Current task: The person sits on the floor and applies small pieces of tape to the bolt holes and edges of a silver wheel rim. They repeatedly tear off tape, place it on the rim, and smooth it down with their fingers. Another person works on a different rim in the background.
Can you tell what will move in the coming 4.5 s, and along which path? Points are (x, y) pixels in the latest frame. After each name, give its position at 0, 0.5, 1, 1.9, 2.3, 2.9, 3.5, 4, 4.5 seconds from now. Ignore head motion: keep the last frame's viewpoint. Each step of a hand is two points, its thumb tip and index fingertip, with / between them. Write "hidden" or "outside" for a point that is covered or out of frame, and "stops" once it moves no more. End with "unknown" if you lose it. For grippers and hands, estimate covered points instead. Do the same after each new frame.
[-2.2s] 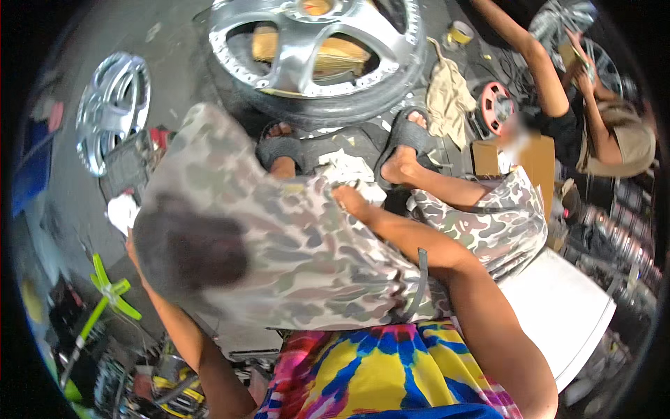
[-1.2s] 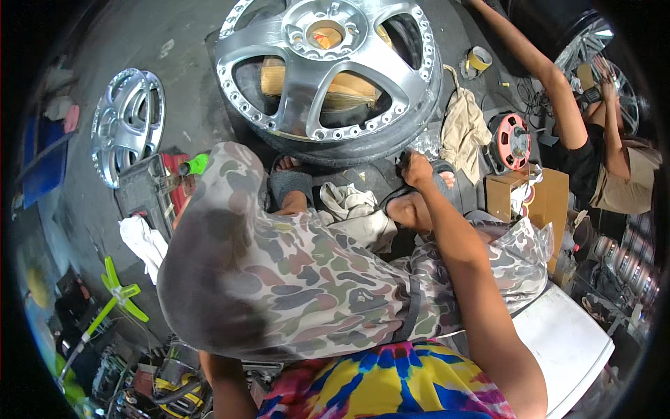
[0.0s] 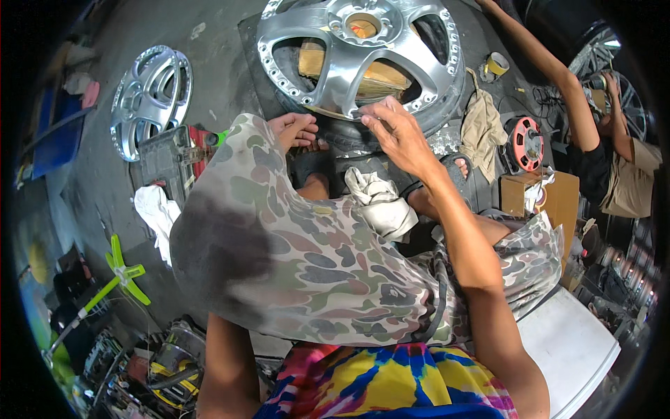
small flat metal blade: (366, 110) (361, 112) (362, 110) (362, 138) (374, 127) (405, 124) (401, 144) (381, 130) (388, 131)
crumpled bunch of yellowish tape strips: hidden (333, 111) (336, 110) (331, 111) (331, 111) (351, 121) (373, 132) (353, 155) (187, 146)
left hand: (308, 115)/(312, 121) (309, 104)/(311, 109) (306, 125)/(304, 126) (302, 113)/(291, 112) (277, 83)/(282, 84) (296, 86)/(292, 91) (362, 132)/(366, 136) (209, 165)/(215, 164) (135, 156)/(147, 158)
right hand: (367, 122)/(365, 111) (366, 121)/(361, 113) (365, 120)/(363, 113) (358, 146)/(365, 136) (380, 123)/(372, 133) (402, 119)/(394, 127) (398, 143)/(397, 154) (382, 134)/(378, 138) (384, 129)/(391, 136)

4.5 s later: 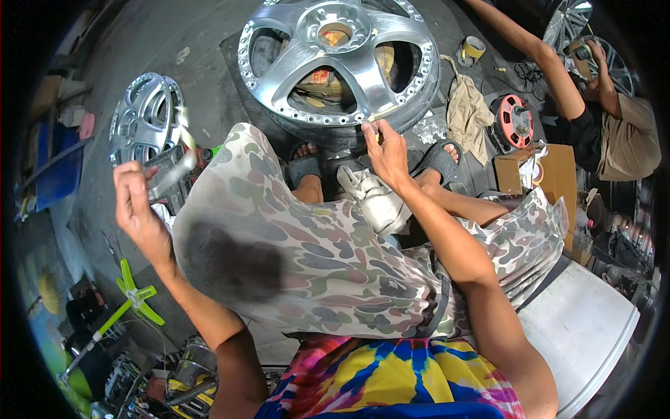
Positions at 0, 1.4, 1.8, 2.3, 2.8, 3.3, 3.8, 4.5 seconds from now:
silver five-spoke wheel rim: (336, 43) (336, 43) (336, 43) (336, 43) (336, 43) (326, 41) (362, 41) (334, 88)
small flat metal blade: (371, 127) (371, 139) (357, 127) (320, 168) (370, 135) (362, 127) (434, 110) (379, 53)
crumpled bunch of yellowish tape strips: (180, 163) (306, 148) (300, 160) (303, 150) (214, 118) hidden hidden hidden
left hand: (134, 177)/(146, 178) (311, 148)/(300, 152) (312, 138)/(316, 147) (311, 137)/(320, 138) (191, 120)/(200, 109) (232, 90)/(246, 78) (303, 104)/(320, 97) (262, 145)/(276, 155)
right hand: (366, 125)/(374, 131) (360, 139)/(374, 143) (349, 131)/(358, 127) (313, 172)/(319, 161) (355, 130)/(362, 139) (350, 124)/(344, 135) (429, 104)/(424, 107) (376, 55)/(381, 51)

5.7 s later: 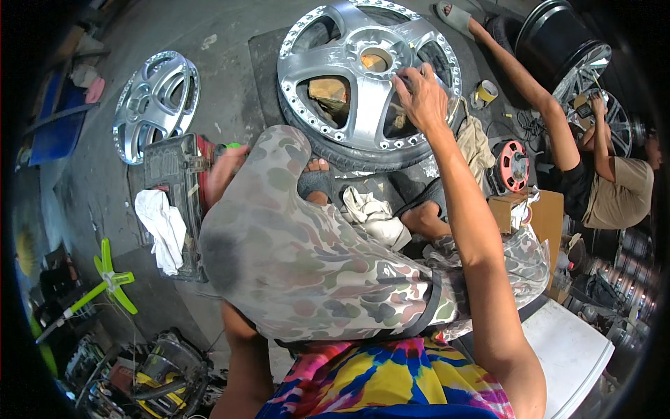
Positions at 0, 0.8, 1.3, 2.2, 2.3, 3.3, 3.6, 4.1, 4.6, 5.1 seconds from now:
small flat metal blade: (402, 76) (424, 89) (439, 104) (416, 113) (419, 112) (399, 91) (409, 78) (409, 75) (396, 76) (399, 79)
crumpled bunch of yellowish tape strips: hidden (298, 373) (319, 388) (357, 411) outside (330, 84) (362, 94) (328, 77) (288, 60) (247, 46)
left hand: (233, 163)/(241, 168) (325, 389)/(317, 371) (358, 388)/(358, 381) (389, 399)/(388, 389) (388, 400)/(386, 390) (346, 131)/(338, 106) (379, 114)/(372, 98) (295, 18)/(276, 50) (258, 39)/(271, 46) (271, 42)/(276, 45)
right hand: (396, 82)/(403, 76) (417, 90)/(419, 88) (435, 105)/(432, 101) (410, 112)/(407, 111) (414, 110)/(411, 110) (387, 92)/(392, 93) (383, 86)/(379, 87) (401, 74)/(404, 71) (392, 81)/(393, 75) (395, 82)/(398, 76)

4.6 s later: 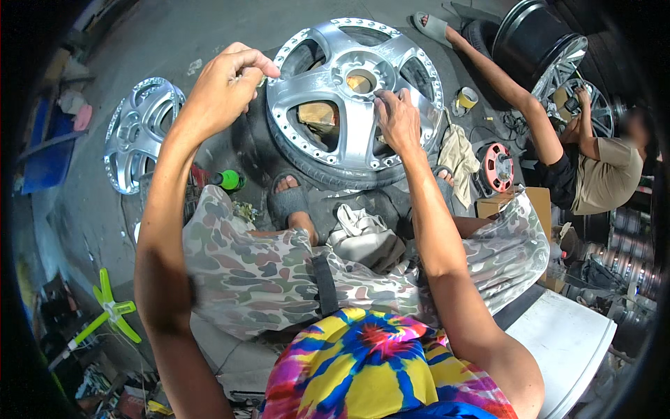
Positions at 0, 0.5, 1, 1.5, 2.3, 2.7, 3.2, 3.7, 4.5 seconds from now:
small flat metal blade: (382, 96) (385, 99) (382, 101) (380, 103) (368, 125) (382, 133) (387, 117) (354, 96) (395, 53)
crumpled bunch of yellowish tape strips: (285, 89) (247, 77) (246, 83) (256, 75) (327, 138) (353, 165) (312, 58) (256, 77) (251, 70)
left hand: (257, 70)/(269, 76) (269, 73)/(273, 75) (270, 79)/(271, 81) (279, 77)/(278, 72) (341, 133)/(350, 111) (349, 167)/(344, 169) (323, 82)/(313, 60) (263, 88)/(271, 74) (271, 60)/(278, 63)
right hand: (378, 101)/(379, 95) (381, 102)/(384, 96) (373, 101)/(381, 97) (374, 109)/(383, 101) (367, 132)/(365, 126) (380, 132)/(379, 132) (375, 115)/(378, 110) (346, 103)/(354, 96) (362, 58)/(355, 63)

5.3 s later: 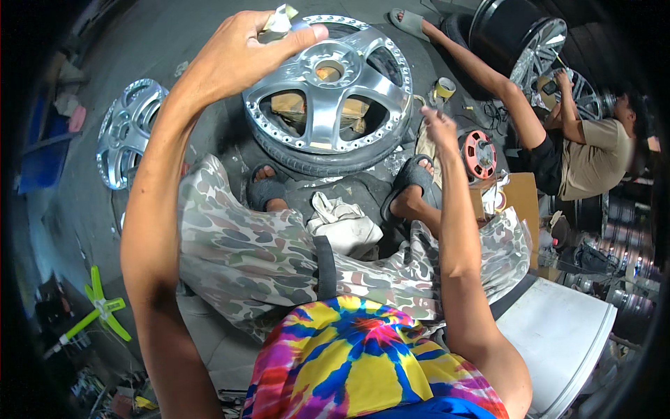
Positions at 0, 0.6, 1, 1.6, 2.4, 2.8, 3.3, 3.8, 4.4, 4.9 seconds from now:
small flat metal blade: (437, 113) (410, 123) (410, 125) (426, 115) (382, 55) (396, 79) (436, 89) (418, 143) (405, 130) (384, 144)
crumpled bunch of yellowish tape strips: (280, 21) (289, 45) (286, 57) (271, 67) (331, 20) (147, 43) (210, 202) hidden hidden hidden
left hand: (316, 32)/(284, 49) (312, 51)/(307, 54) (307, 69)/(298, 69) (293, 77)/(281, 74) (329, 8)/(334, 9) (155, 22)/(170, 1) (208, 210)/(202, 200) (211, 220)/(209, 218) (343, 55)/(339, 53) (330, 118)/(317, 112)
right hand: (425, 107)/(421, 113) (402, 115)/(395, 120) (399, 117)/(394, 122) (420, 115)/(425, 116) (357, 48)/(364, 28) (379, 78)/(375, 73) (436, 94)/(432, 93) (408, 134)/(404, 140) (399, 119)/(387, 124) (372, 136)/(362, 146)

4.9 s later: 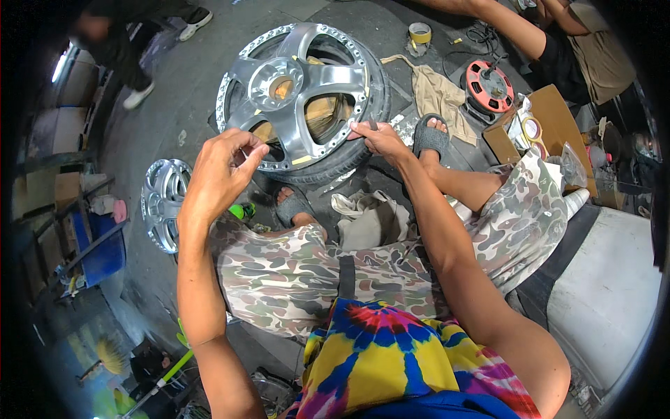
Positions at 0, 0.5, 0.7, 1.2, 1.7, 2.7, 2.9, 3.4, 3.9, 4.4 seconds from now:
small flat metal blade: (371, 126) (387, 95) (393, 88) (389, 64) (390, 66) (388, 75) (389, 84) (386, 93) (380, 107) (375, 114)
left hand: (264, 150)/(256, 148) (273, 178)/(266, 174) (274, 189)/(266, 184) (292, 203)/(283, 189) (290, 212)/(282, 194) (289, 208)/(282, 192) (289, 206)/(283, 191) (290, 204)/(283, 188) (296, 204)/(288, 181) (296, 200)/(289, 176)
right hand: (353, 124)/(351, 137) (370, 94)/(372, 103) (381, 84)/(382, 91) (378, 65)/(382, 70) (378, 68)/(385, 70) (378, 78)/(383, 79) (378, 84)/(382, 84) (375, 93)/(378, 94) (370, 104)/(375, 104) (365, 110)/(371, 110)

